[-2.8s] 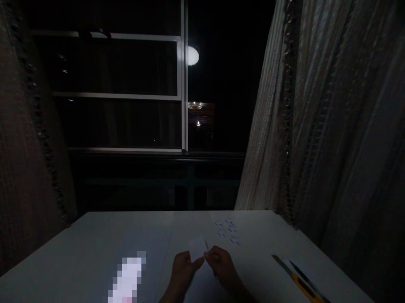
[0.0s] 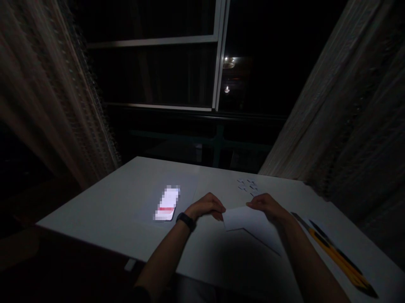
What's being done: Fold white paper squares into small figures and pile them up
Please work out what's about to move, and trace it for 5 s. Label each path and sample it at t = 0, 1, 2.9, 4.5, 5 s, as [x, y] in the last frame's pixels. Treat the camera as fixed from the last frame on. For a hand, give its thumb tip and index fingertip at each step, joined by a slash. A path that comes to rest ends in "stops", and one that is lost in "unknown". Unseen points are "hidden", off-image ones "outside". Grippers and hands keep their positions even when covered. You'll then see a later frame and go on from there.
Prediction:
white folded paper sheet: [248, 222] [234, 217] [244, 221] [240, 208] [235, 209]
yellow utility knife: [334, 253] [334, 253] [334, 253] [327, 241] [325, 242]
left hand: [226, 212]/[225, 214] [227, 205]/[225, 206] [234, 203]/[232, 209] [230, 212]/[234, 208] [230, 225]/[232, 205]

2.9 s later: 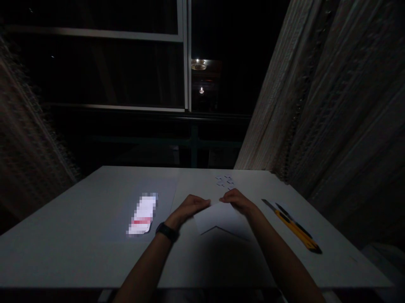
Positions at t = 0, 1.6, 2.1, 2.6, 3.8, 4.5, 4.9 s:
white folded paper sheet: [220, 218] [216, 206] [210, 208] hidden [204, 213] stops
yellow utility knife: [296, 230] [286, 220] [285, 221] [233, 218] [226, 221] [233, 220] [236, 224]
left hand: [209, 202]/[208, 208] [206, 212]/[210, 207] [205, 225]/[207, 204] unknown

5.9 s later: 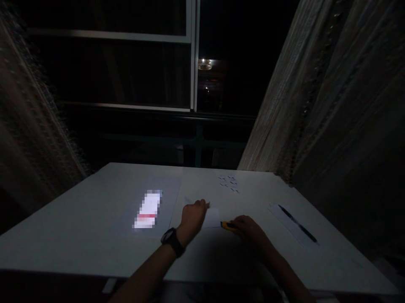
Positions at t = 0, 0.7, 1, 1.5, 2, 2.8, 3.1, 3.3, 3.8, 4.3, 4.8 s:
white folded paper sheet: [209, 215] [207, 214] [206, 213] [206, 214] [206, 203] hidden hidden hidden [202, 203] [203, 208] [204, 207]
yellow utility knife: [228, 226] [225, 223] [225, 224] [226, 225] [225, 210] [229, 214] [225, 215] [223, 219] stops
left hand: [208, 207]/[204, 208] [208, 222]/[214, 209] [208, 223]/[214, 209] [209, 224]/[214, 209] [212, 208]/[214, 197] unknown
right hand: [236, 230]/[230, 225] [230, 227]/[224, 219] [229, 228]/[224, 223] [230, 229]/[224, 223] [228, 213]/[223, 207] [230, 217]/[226, 213] [226, 219]/[224, 217] [224, 222]/[222, 219] [221, 223]/[219, 220] [224, 223]/[223, 220] [223, 224]/[222, 221]

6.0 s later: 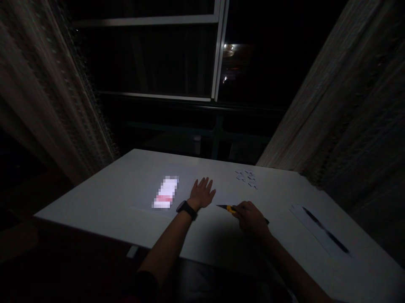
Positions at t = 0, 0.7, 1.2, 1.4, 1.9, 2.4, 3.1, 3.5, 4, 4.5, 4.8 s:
white folded paper sheet: [212, 199] [212, 199] [212, 199] [212, 199] [213, 197] [213, 194] [219, 194] stops
yellow utility knife: [234, 210] [235, 208] [233, 211] [231, 210] [228, 213] [276, 207] [306, 220] [315, 215] [325, 216] [348, 217] [347, 217]
black pen: [325, 230] [325, 230] [325, 230] [325, 230] [325, 230] [325, 230] [325, 230] [324, 212] [336, 211] [363, 211] [369, 211]
white paper strip: hidden hidden hidden hidden hidden hidden hidden [235, 187] [279, 213] [321, 221] [322, 220]
right hand: [235, 213]/[232, 209] [238, 211]/[233, 206] [235, 213]/[230, 209] [233, 213]/[229, 210] [231, 215]/[226, 211] [276, 211]/[274, 205] [305, 220]/[306, 218] [315, 216]/[316, 215] [319, 216]/[329, 221] [340, 215]/[344, 224] [341, 216]/[346, 226]

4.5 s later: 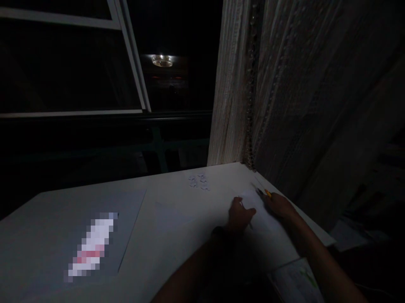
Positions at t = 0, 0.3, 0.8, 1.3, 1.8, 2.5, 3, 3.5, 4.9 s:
yellow utility knife: [269, 194] [268, 195] [267, 198] [261, 193] [251, 189] [251, 199] [249, 196] [235, 207] [232, 230]
black pen: [263, 196] [264, 196] [262, 197] [256, 193] [246, 190] [248, 199] [245, 198] [238, 198] [242, 216]
white paper strip: [252, 208] [252, 207] [251, 210] [252, 212] [252, 214] [247, 208] [243, 207] hidden hidden
left hand: [254, 211]/[242, 199] [249, 220]/[238, 205] [246, 212]/[238, 203] [248, 213]/[242, 201] [246, 213]/[245, 202] [265, 237]/[262, 227] [259, 236]/[261, 231] [212, 234]/[215, 231] [151, 210]/[154, 216]
right hand: [264, 195]/[269, 201] [264, 197]/[269, 203] [261, 198]/[265, 204] [255, 193]/[258, 197] [247, 191]/[250, 192] [251, 200]/[255, 202] [250, 200]/[253, 198] [238, 205]/[245, 200] [191, 201]/[191, 199]

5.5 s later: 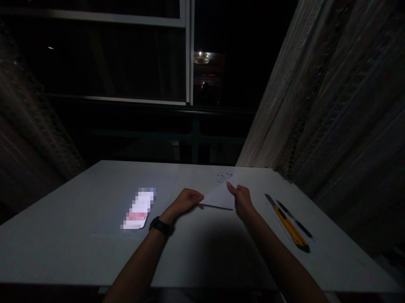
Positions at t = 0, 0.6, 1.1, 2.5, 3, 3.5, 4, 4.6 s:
white folded paper sheet: [220, 197] [214, 207] [215, 211] [210, 206] [213, 201] [215, 199] stops
left hand: [203, 197]/[204, 203] [208, 195]/[210, 197] [215, 209]/[203, 214] [201, 192]/[200, 186] [202, 191]/[202, 192] [205, 191]/[204, 190] [204, 193]/[202, 191] [203, 192]/[200, 190]
right hand: [228, 185]/[226, 188] [225, 188]/[224, 194] [215, 194]/[219, 200] [222, 209]/[219, 207] [223, 195]/[225, 202] [222, 193]/[224, 200] [224, 190]/[223, 193] outside

